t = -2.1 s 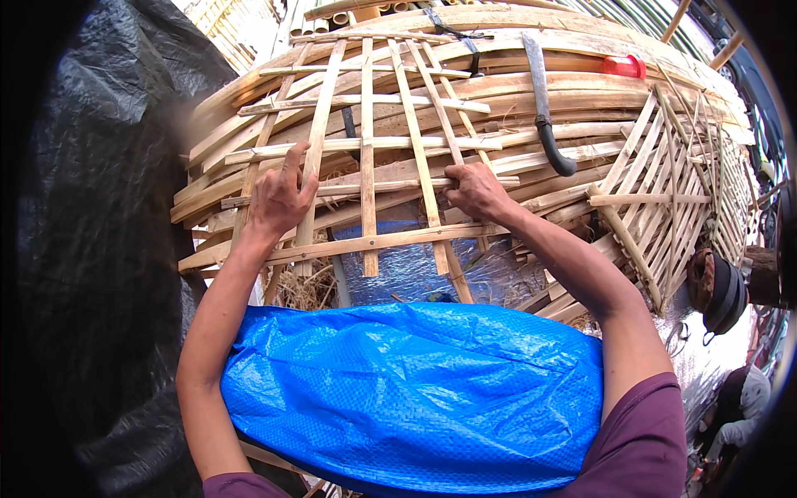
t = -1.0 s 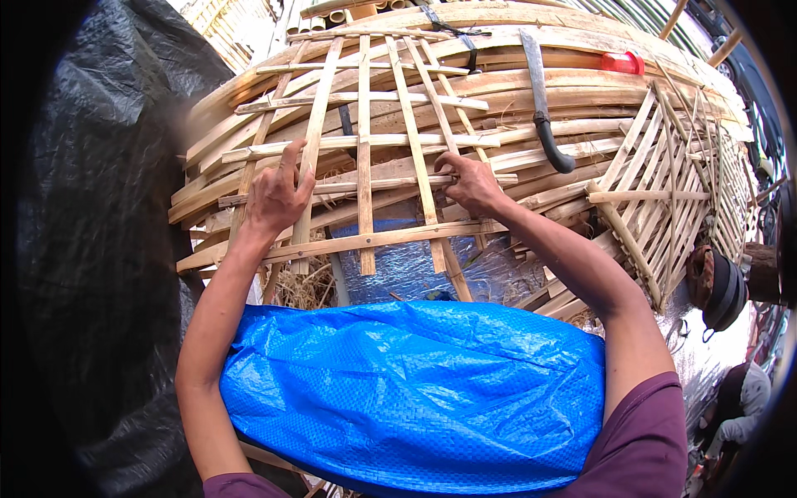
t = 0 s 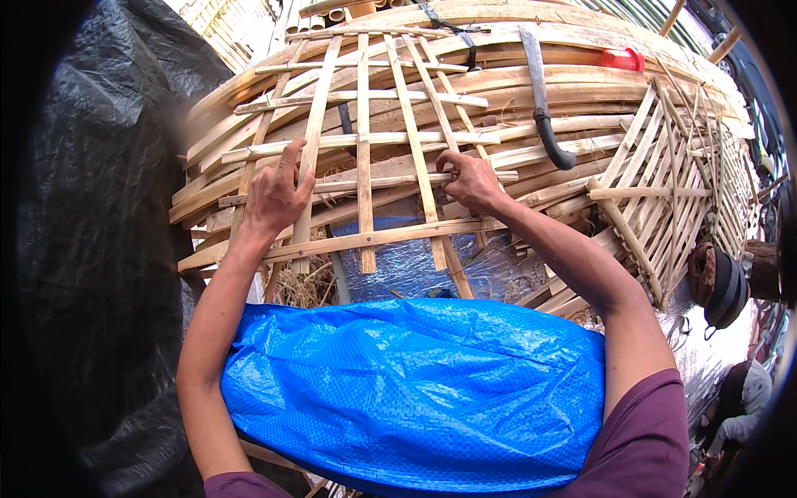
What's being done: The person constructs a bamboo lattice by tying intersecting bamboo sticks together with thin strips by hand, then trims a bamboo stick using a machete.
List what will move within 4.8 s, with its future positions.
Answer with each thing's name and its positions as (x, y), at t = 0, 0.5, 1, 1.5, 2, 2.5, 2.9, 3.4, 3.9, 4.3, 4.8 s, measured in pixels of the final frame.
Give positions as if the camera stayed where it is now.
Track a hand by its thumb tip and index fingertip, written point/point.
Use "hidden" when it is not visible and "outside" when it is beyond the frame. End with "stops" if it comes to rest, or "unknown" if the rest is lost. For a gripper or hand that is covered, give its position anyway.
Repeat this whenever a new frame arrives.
bamboo lattice panel: (364, 138) (363, 138) (363, 135) (348, 128) (326, 100) (249, 38) (215, 58) (246, 54) (266, 52) (267, 36) (273, 23)
left hand: (308, 169)/(302, 139) (308, 169)/(302, 139) (305, 164)/(297, 133) (261, 141)/(240, 124) (228, 137)/(210, 135) (209, 146)/(218, 134) (225, 138)/(256, 118) (242, 138)/(298, 126) (254, 137)/(323, 141) (229, 130)/(314, 147) (223, 70)/(214, 94)
right hand: (446, 186)/(443, 168) (445, 187)/(439, 168) (439, 179)/(436, 142) (480, 111)/(483, 109) (485, 93)/(433, 103) unknown

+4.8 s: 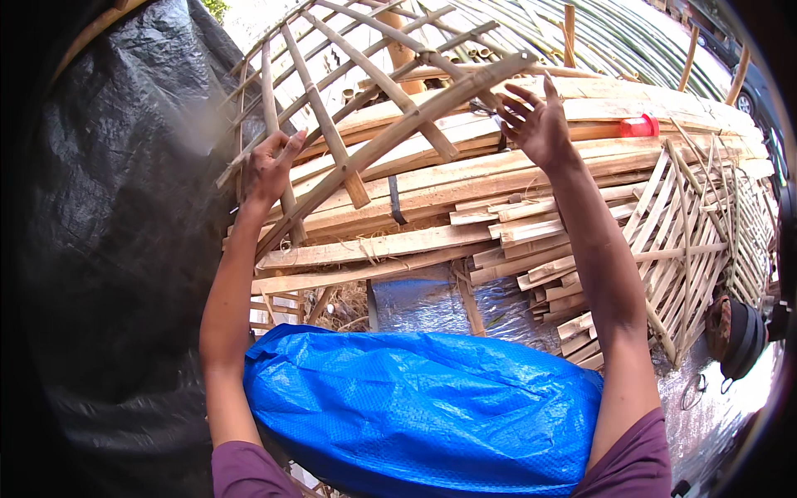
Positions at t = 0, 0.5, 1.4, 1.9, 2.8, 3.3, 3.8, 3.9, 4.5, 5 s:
bamboo lattice panel: (342, 100) (418, 143) (407, 158) (409, 171) stops
left hand: (303, 135)/(292, 152) (387, 168)/(369, 169) (368, 186)/(359, 173) (378, 383)/(391, 370) (386, 370)/(387, 369) (373, 358)/(374, 363) (392, 352)/(384, 354) (394, 349)/(387, 352) (401, 339)/(401, 342) (404, 342)/(403, 344)
right hand: (550, 77)/(508, 83) (531, 140)/(529, 144) (484, 202)/(484, 202) (436, 282)/(435, 271) (436, 363)/(447, 371) (377, 293)/(373, 289) (304, 287)/(287, 259) (305, 291)/(287, 263) (307, 286)/(287, 260) (310, 283)/(289, 260)

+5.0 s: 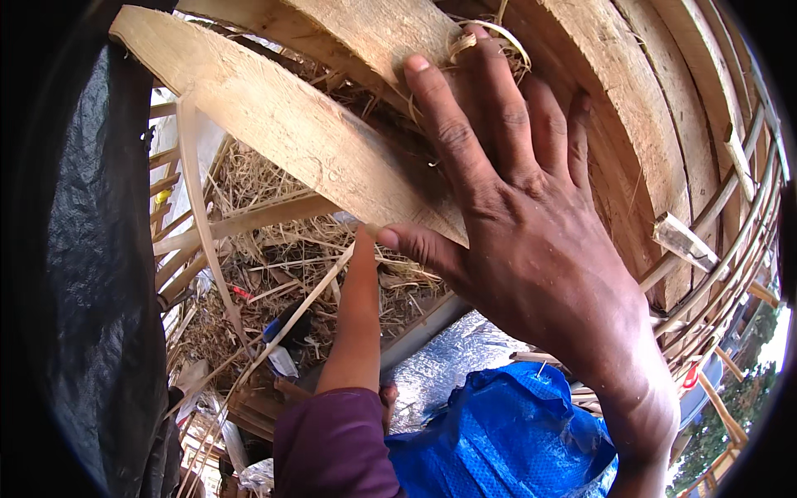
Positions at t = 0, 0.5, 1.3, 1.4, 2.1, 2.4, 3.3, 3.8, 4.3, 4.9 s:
machete with black handle: (678, 388) (678, 388) (678, 388) (678, 388) (668, 356) (670, 348) hidden hidden hidden hidden
short thin bamboo stick: hidden (338, 204) (193, 324) (119, 402) hidden hidden hidden hidden hidden hidden
left hand: (387, 204)/(382, 200) (354, 216)/(351, 217) (259, 349)/(255, 336) (189, 411)/(173, 389) unknown
right hand: (417, 182)/(429, 66) (386, 198)/(432, 44) unknown

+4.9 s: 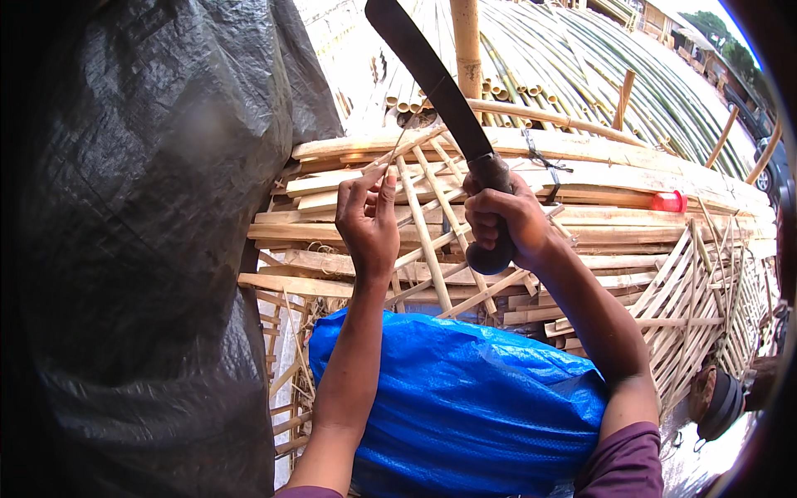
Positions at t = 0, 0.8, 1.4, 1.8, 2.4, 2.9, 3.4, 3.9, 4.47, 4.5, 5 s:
machete with black handle: (455, 112) (425, 139) (414, 162) (420, 155) (447, 129) (433, 146) (400, 158) (376, 201) (377, 195) (380, 195) (395, 179)
short thin bamboo stick: (390, 168) (397, 188) (387, 188) (389, 188) (395, 154) (386, 155) (373, 157) (342, 212) (348, 202) (351, 202) (364, 189)
left hand: (392, 178)/(387, 168) (385, 182)/(396, 169) (383, 189)/(390, 170) (374, 178)/(400, 176) (385, 195)/(387, 211) (379, 198)/(380, 207) (291, 184)/(294, 182) (325, 207)/(326, 168) (346, 189)/(342, 176) stops
right hand: (471, 201)/(473, 192) (459, 228)/(460, 214) (461, 244)/(460, 234) (463, 238)/(465, 229) (470, 226)/(474, 213) (469, 238)/(470, 228) (465, 243)/(466, 235) (458, 245)/(460, 231) (453, 245)/(450, 232) (453, 245)/(449, 232) (460, 228)/(457, 221)

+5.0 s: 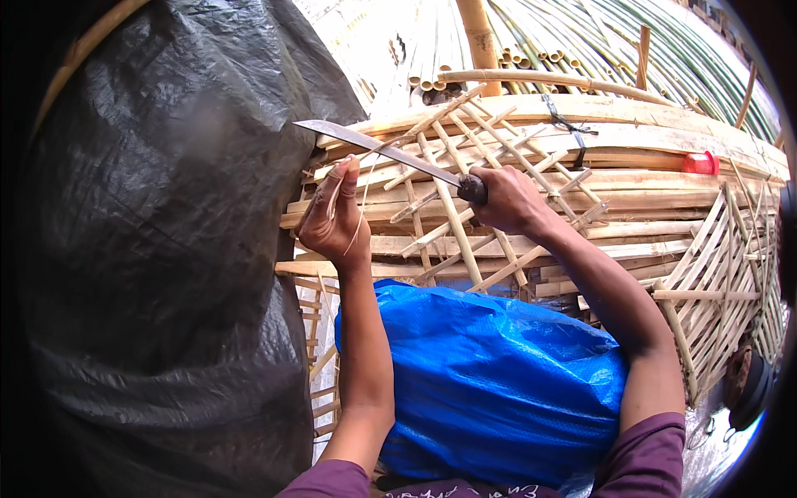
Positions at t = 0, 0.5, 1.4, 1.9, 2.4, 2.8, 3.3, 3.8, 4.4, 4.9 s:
machete with black handle: (398, 156) (399, 138) (453, 85) (470, 69) (343, 128) (368, 105) (342, 154) (354, 181) (468, 89) (374, 178)
short thin bamboo stick: (369, 168) (305, 163) (326, 176) (329, 183) (343, 210) (329, 157) (395, 157) (411, 167) (415, 171) (428, 161)
left hand: (354, 172)/(345, 159) (256, 199)/(252, 185) (254, 192)/(252, 188) (282, 181)/(273, 173) (320, 171)/(306, 165) (339, 173)/(319, 158) (394, 181)/(391, 164) (408, 191)/(410, 186) (417, 190)/(420, 170) (439, 191)/(438, 163)
right hand: (477, 198)/(475, 192) (469, 179)/(463, 172) (455, 158)/(469, 151) (478, 153)/(480, 150) (415, 221)/(425, 204) (425, 213)/(427, 193) (444, 202)/(444, 176) (457, 199)/(457, 183) (514, 138)/(519, 134) (473, 197)/(469, 179)

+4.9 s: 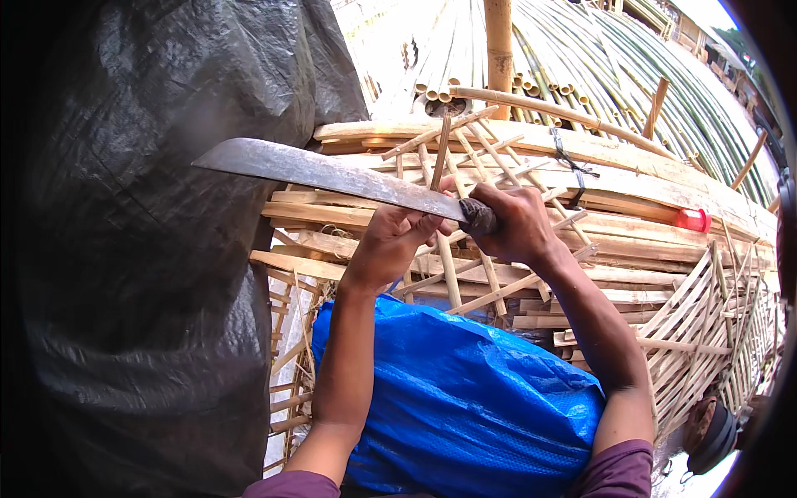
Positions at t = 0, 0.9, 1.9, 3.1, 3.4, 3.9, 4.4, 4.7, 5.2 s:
machete with black handle: (374, 187) (406, 114) (400, 191) (588, 122) (415, 176) (411, 198) (534, 126) (426, 159) (396, 189)
short thin bamboo stick: (436, 181) (419, 180) (457, 178) (433, 180) (452, 168) (463, 182) (424, 182) (442, 198) (457, 185)
left hand: (443, 215)/(445, 183) (407, 182)/(419, 206) (445, 212)/(454, 205) (433, 202)/(438, 191) (442, 202)/(450, 193) (446, 216)/(457, 214) (425, 205)/(431, 183) (447, 203)/(453, 189) (449, 214)/(459, 213)
right hand: (473, 225)/(473, 206) (480, 203)/(487, 192) (480, 202)/(487, 201) (582, 174)/(587, 171) (504, 204)/(503, 194) (498, 206)/(502, 200) (561, 180)/(567, 178) (505, 201)/(509, 194) (489, 211)/(492, 202)

